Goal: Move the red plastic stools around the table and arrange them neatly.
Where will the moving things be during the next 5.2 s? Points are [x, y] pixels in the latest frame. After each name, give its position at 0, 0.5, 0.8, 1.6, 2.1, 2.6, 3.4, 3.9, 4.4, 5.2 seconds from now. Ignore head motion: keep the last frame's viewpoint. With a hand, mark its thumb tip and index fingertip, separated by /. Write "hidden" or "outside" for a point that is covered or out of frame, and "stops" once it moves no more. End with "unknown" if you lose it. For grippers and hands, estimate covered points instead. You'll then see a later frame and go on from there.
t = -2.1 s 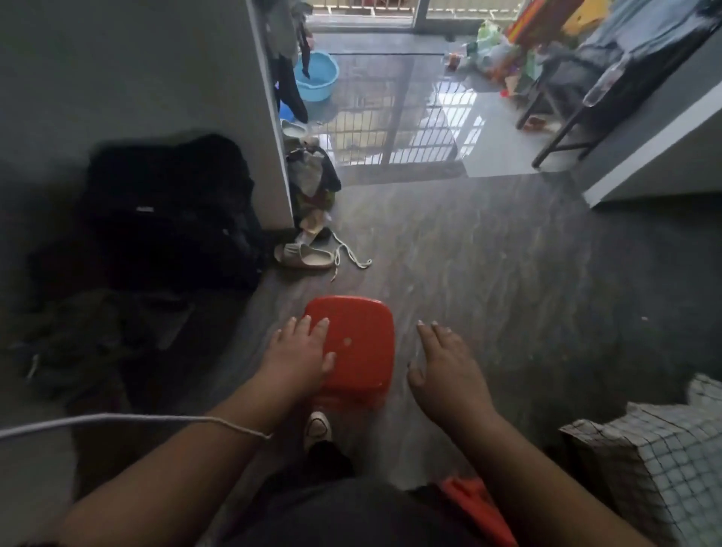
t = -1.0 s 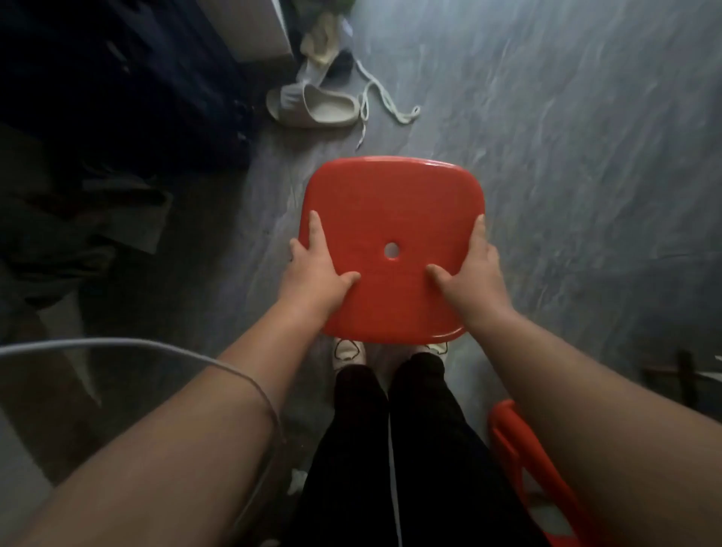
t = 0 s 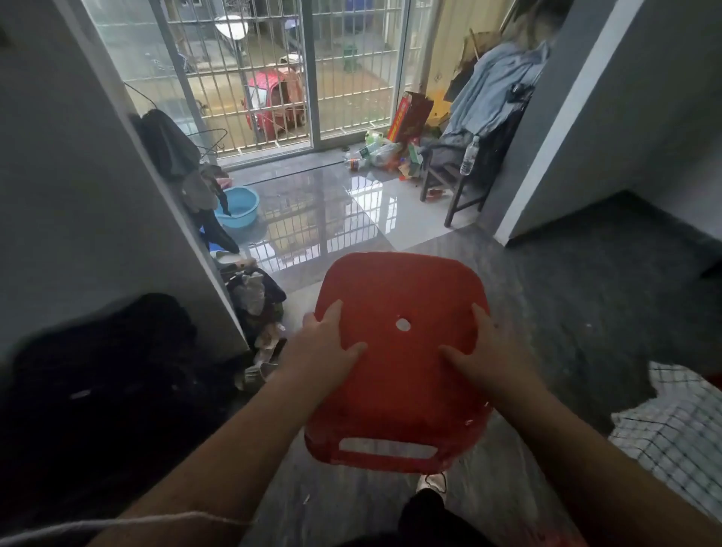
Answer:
red plastic stool: [400, 350] [507, 280] [532, 245] [569, 175] [651, 203] [707, 240] [670, 262] [601, 321] [590, 337] [572, 319]
left hand: [366, 339]/[337, 294] [479, 263]/[458, 231] [505, 231]/[488, 204] [554, 164]/[559, 148] [645, 188]/[657, 176] [705, 225]/outside [679, 250]/[715, 260] [602, 308]/[629, 316] [591, 323]/[617, 331] [577, 306]/[600, 314]
right hand: [438, 345]/[477, 300] [539, 275]/[568, 258] [561, 243]/[592, 231] [593, 181]/[636, 183] [676, 210]/[720, 224] outside [660, 260]/[675, 284] [589, 320]/[596, 343] [576, 336]/[582, 358] [558, 319]/[564, 339]

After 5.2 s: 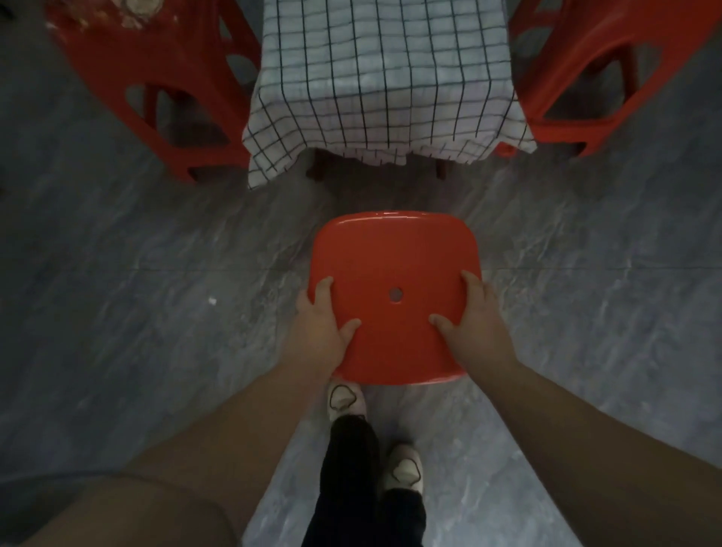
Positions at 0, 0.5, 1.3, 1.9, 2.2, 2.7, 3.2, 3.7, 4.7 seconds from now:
red plastic stool: [396, 297] [399, 386] [399, 408] [397, 326] stops
left hand: [357, 315]/[326, 272] [361, 409]/[329, 360] [355, 431]/[326, 383] unknown
right hand: [431, 313]/[467, 268] [437, 404]/[473, 358] [439, 432]/[472, 382] unknown

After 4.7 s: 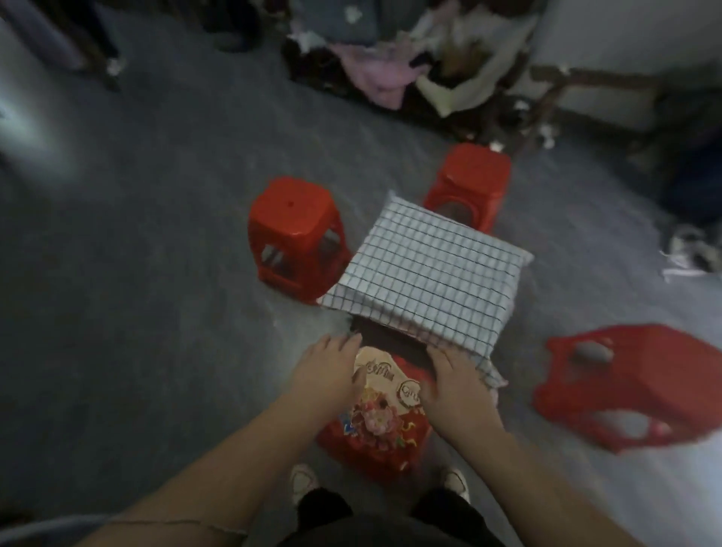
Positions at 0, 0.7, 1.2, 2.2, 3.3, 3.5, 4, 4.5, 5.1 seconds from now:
red stool with floral seat: [381, 412] [381, 412] [383, 402] [349, 464] [333, 500] [332, 501] [352, 455] stops
left hand: [365, 362]/[357, 330] [386, 395]/[385, 366] [356, 415]/[353, 379] [304, 487]/[304, 440] [284, 528]/[285, 478] [283, 527]/[285, 480] outside/[236, 520] outside/[104, 486] outside
right hand: [422, 380]/[431, 346] [440, 426]/[456, 404] [393, 431]/[423, 413] [344, 515]/[381, 493] outside/[363, 531] outside/[361, 531] outside outside/[206, 525] outside

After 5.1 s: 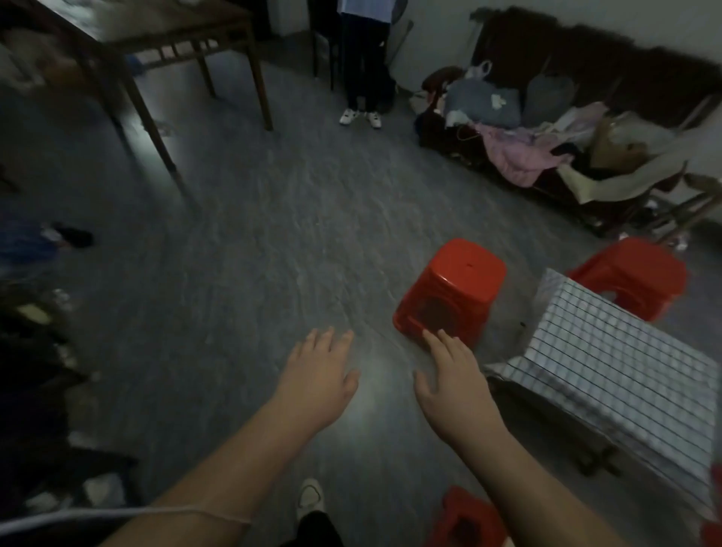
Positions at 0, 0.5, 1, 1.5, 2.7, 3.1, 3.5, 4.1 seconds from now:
red plastic stool: [453, 291] [453, 291] [453, 291] [453, 291] [453, 291] [455, 304] [444, 303] [414, 294]
left hand: [358, 365]/[347, 323] [337, 245]/[330, 218] [425, 165]/[422, 151] [493, 149]/[499, 142] [471, 227]/[488, 233] [458, 255]/[484, 256] [453, 243]/[478, 245] [424, 224]/[447, 226]
right hand: [415, 367]/[428, 325] [387, 257]/[399, 231] [459, 181]/[469, 169] [518, 164]/[538, 160] [465, 235]/[474, 250] [451, 267]/[461, 284] [444, 256]/[451, 273] [414, 234]/[420, 249]

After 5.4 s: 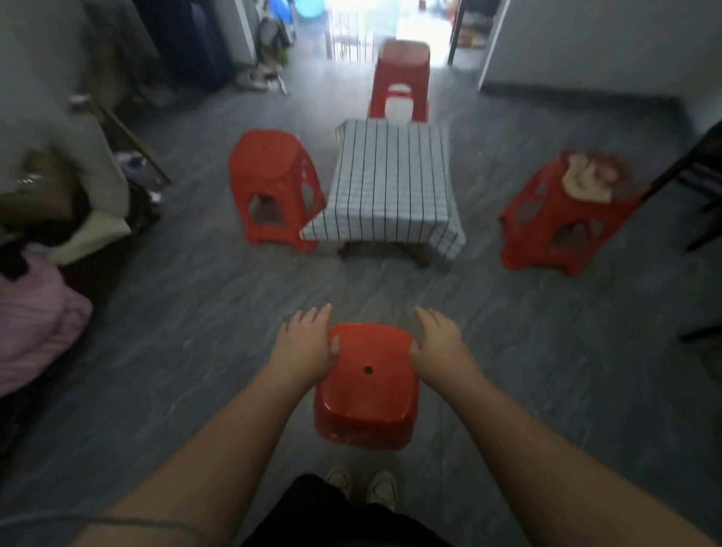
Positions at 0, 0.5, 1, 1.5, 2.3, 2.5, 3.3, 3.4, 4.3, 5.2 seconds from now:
left hand: [337, 336]/[323, 304] [320, 287]/[301, 244] [134, 249]/[120, 215] outside [11, 65]/[6, 53] [21, 48]/[16, 40] outside outside [209, 0]/[230, 1] [254, 140]/[273, 133]
right hand: [415, 342]/[423, 314] [410, 295]/[423, 243] [216, 236]/[225, 189] [19, 186]/[36, 150] [70, 57]/[80, 37] [64, 31]/[72, 12] outside outside [192, 5]/[214, 21] [248, 158]/[260, 168]

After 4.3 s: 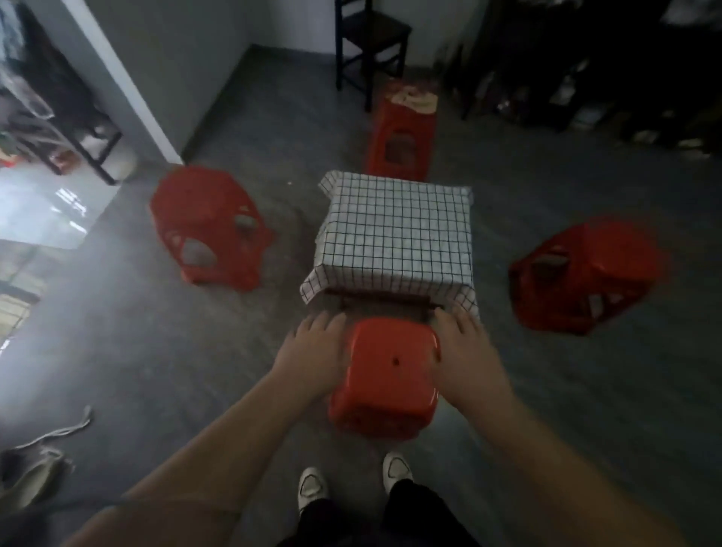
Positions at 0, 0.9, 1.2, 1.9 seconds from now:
red plastic stool: [387, 372] [394, 365] [391, 372] [382, 426]
left hand: [347, 345]/[341, 308] [378, 378]/[363, 352] [376, 386]/[361, 357] [357, 448]/[346, 413]
right hand: [428, 343]/[434, 314] [408, 385]/[433, 360] [406, 390]/[431, 365] [395, 453]/[424, 424]

